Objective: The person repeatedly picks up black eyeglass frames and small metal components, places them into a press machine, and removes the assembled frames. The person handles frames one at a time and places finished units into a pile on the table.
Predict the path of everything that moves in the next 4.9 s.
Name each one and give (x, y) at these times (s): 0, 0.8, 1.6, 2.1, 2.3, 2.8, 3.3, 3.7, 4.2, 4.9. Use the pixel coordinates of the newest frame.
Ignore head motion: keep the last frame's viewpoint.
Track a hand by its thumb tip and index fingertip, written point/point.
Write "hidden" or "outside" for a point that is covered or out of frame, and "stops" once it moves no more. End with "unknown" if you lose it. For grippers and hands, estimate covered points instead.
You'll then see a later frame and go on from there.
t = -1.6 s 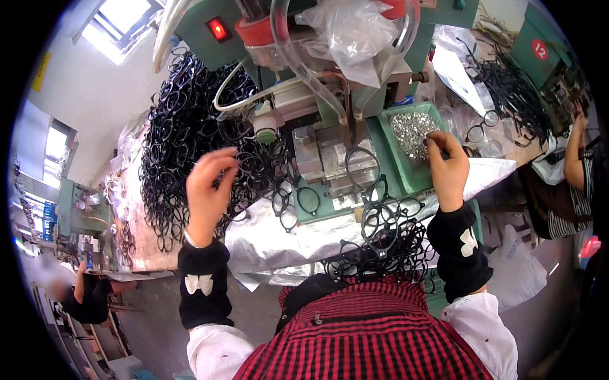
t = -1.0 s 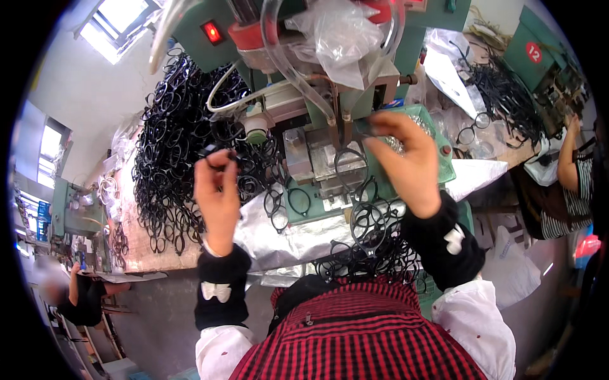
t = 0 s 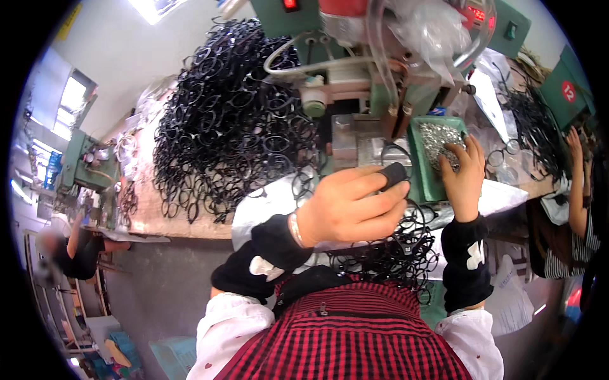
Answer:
black eyeglass frame: hidden hidden (278, 160) (344, 140) (402, 192) (400, 195) (400, 195) (400, 195) (400, 195) hidden
black eyeglass frame: hidden hidden hidden hidden hidden hidden hidden (250, 123) (357, 227) (284, 113)
left hand: (390, 206)/(398, 206) (245, 124)/(239, 128) (274, 154)/(275, 151) (341, 156)/(338, 145) (387, 203)/(396, 203) (282, 189)/(290, 177) (257, 100)/(261, 98) (249, 125)/(249, 121) (362, 228)/(370, 189) (291, 119)/(282, 100)
right hand: (448, 157)/(451, 148) (453, 158)/(455, 153) (401, 145)/(416, 119) (416, 156)/(423, 117) (464, 161)/(470, 143) (446, 156)/(448, 153) (444, 155)/(449, 154) (455, 168)/(460, 167) (456, 150)/(453, 145) (391, 144)/(413, 110)

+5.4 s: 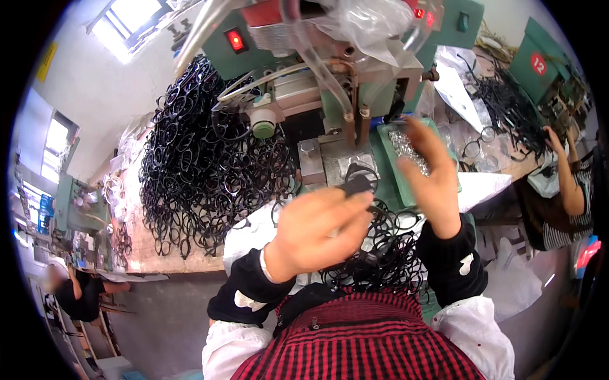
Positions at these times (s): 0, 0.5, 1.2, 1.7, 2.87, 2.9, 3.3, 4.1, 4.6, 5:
black eyeglass frame: hidden hidden (236, 131) (229, 158) (374, 207) (373, 207) (374, 207) (374, 207) (374, 207) hidden
black eyeglass frame: hidden hidden hidden hidden hidden hidden hidden (236, 163) (243, 178) (334, 183)
left hand: (357, 217)/(358, 216) (301, 205)/(301, 199) (224, 152)/(218, 141) (231, 160)/(222, 162) (366, 222)/(382, 218) (365, 224)/(381, 219) (233, 221)/(231, 215) (224, 165)/(230, 160) (234, 184)/(231, 178) (330, 211)/(331, 207)
right hand: (410, 165)/(417, 124) (424, 162)/(426, 158) (423, 154)/(422, 148) (409, 174)/(406, 163) (422, 179)/(428, 168) (419, 173)/(425, 164) (431, 164)/(432, 161) (425, 180)/(425, 166) (368, 155)/(381, 121) (387, 167)/(389, 124)

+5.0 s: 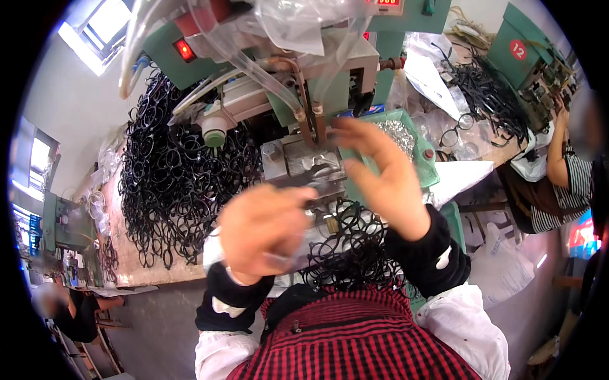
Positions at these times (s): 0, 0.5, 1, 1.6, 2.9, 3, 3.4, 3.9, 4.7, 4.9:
black eyeglass frame: (290, 188) (340, 208) (340, 208) (340, 208) hidden hidden hidden hidden hidden hidden
black eyeglass frame: hidden hidden hidden hidden hidden hidden hidden hidden (201, 184) (206, 134)
left hand: (292, 216)/(292, 212) (336, 229)/(341, 220) (171, 152)/(175, 143) (171, 150)/(170, 150) (344, 224)/(346, 222) (340, 232)/(346, 225) (155, 184)/(154, 183) (201, 151)/(199, 148) (188, 187)/(184, 176) (187, 136)/(184, 124)
right hand: (354, 164)/(353, 119) (401, 167)/(404, 166) (404, 155)/(404, 147) (381, 173)/(376, 162) (396, 164)/(405, 155) (393, 159)/(401, 153) (403, 150)/(402, 144) (428, 180)/(430, 173) (331, 154)/(341, 125) (326, 152)/(337, 120)

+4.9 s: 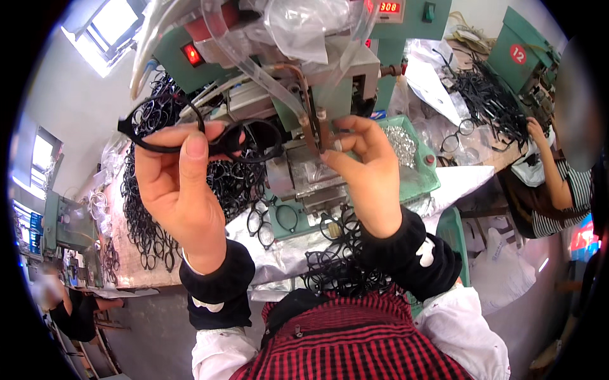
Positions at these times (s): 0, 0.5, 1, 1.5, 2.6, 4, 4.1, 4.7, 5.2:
black eyeglass frame: (209, 138) (328, 213) (340, 211) (341, 212) (341, 212) hidden hidden hidden hidden
black eyeglass frame: (279, 204) (279, 204) (279, 204) (279, 204) (240, 206) (212, 153) (294, 197) (347, 212) (345, 210)
left hand: (192, 140)/(189, 128) (319, 226)/(321, 227) (337, 225)/(344, 221) (265, 225)/(272, 213) (225, 195)/(226, 194) (214, 167)/(200, 163) (301, 224)/(304, 222) (331, 236)/(337, 229) (247, 175)/(241, 169)
right hand: (326, 157)/(337, 126) (384, 174)/(378, 156) (402, 178)/(401, 171) (398, 165)/(398, 158) (337, 158)/(346, 128) (322, 166)/(325, 154) (349, 164)/(345, 143) (396, 175)/(398, 171) (387, 169)/(387, 162)

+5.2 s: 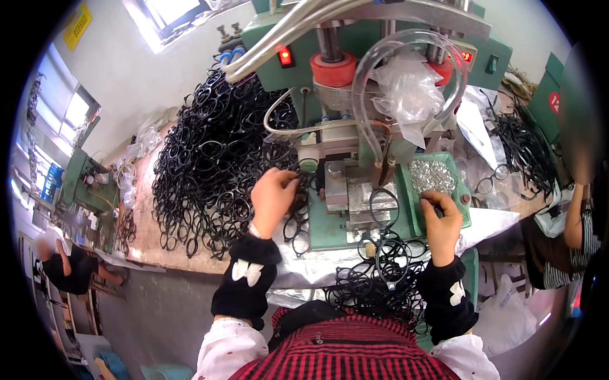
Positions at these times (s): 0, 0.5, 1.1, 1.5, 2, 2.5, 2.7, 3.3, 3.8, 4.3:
black eyeglass frame: hidden hidden (271, 187) (376, 226) (388, 234) (389, 235) (389, 235) (389, 235) hidden hidden
dark purple eyeglass frame: hidden hidden hidden hidden hidden hidden (246, 150) (263, 155) (283, 150) (388, 235)
left hand: (293, 183)/(289, 175) (247, 164)/(245, 167) (263, 187)/(260, 184) (358, 236)/(361, 232) (371, 254)/(381, 250) (285, 177)/(281, 180) (248, 145)/(249, 143) (265, 166)/(266, 166) (274, 161)/(263, 143) (383, 245)/(389, 244)
right hand: (426, 202)/(428, 195) (435, 205)/(436, 199) (386, 187)/(397, 158) (408, 194)/(415, 158) (439, 212)/(441, 209) (430, 194)/(432, 189) (438, 194)/(438, 188) (403, 193)/(408, 174) (384, 186)/(395, 155) (456, 202)/(460, 189)

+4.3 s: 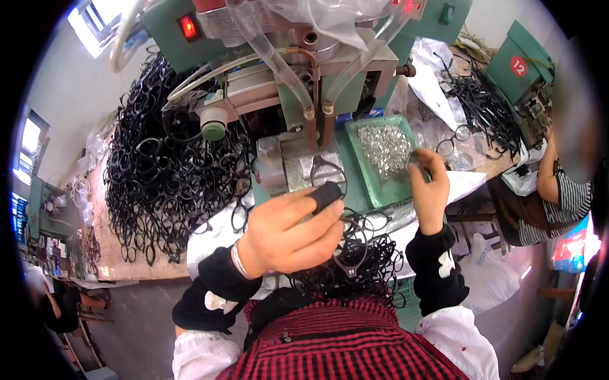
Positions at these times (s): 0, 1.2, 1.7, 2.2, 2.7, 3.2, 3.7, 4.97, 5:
black eyeglass frame: hidden (156, 144) (197, 176) (184, 133) (336, 211) (332, 212) (332, 212) hidden hidden
left hand: (331, 225)/(337, 224) (158, 159)/(159, 151) (194, 173)/(195, 173) (165, 143)/(167, 129) (331, 220)/(330, 225) (286, 248)/(287, 238) (191, 157)/(191, 150) (210, 129)/(205, 97) (211, 129)/(205, 99)
right hand: (412, 166)/(416, 152) (399, 176)/(402, 173) (346, 152)/(346, 143) (327, 172)/(335, 123) (411, 159)/(407, 148) (398, 171)/(401, 169) (394, 166)/(396, 161) (317, 158)/(332, 119) (316, 158)/(332, 119)

